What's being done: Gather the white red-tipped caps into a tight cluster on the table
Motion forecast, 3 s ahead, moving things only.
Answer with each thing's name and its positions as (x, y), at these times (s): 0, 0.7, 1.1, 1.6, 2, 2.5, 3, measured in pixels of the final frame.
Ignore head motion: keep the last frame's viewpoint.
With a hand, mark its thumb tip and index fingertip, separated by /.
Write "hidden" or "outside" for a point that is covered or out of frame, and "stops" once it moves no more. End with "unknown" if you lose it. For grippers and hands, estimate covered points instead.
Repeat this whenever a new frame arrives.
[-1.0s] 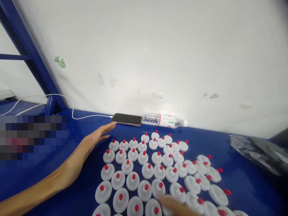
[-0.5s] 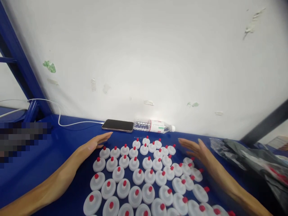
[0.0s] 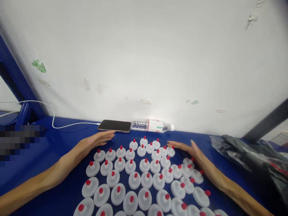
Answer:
white red-tipped cap: (134, 145) (138, 154) stops
white red-tipped cap: (144, 142) (144, 142) (144, 142) (145, 146) (145, 149) stops
white red-tipped cap: (171, 151) (176, 161) stops
left hand: (98, 135)/(114, 131) (129, 125)/(141, 141) (135, 123)/(146, 132) (137, 125)/(148, 135) (127, 116)/(136, 130) (101, 131)/(101, 139) (99, 130)/(96, 141)
right hand: (190, 141)/(170, 143) (194, 142)/(173, 150) (194, 141)/(172, 149) (194, 142)/(172, 146) (202, 136)/(178, 140) (205, 135)/(190, 137) (207, 132)/(193, 139)

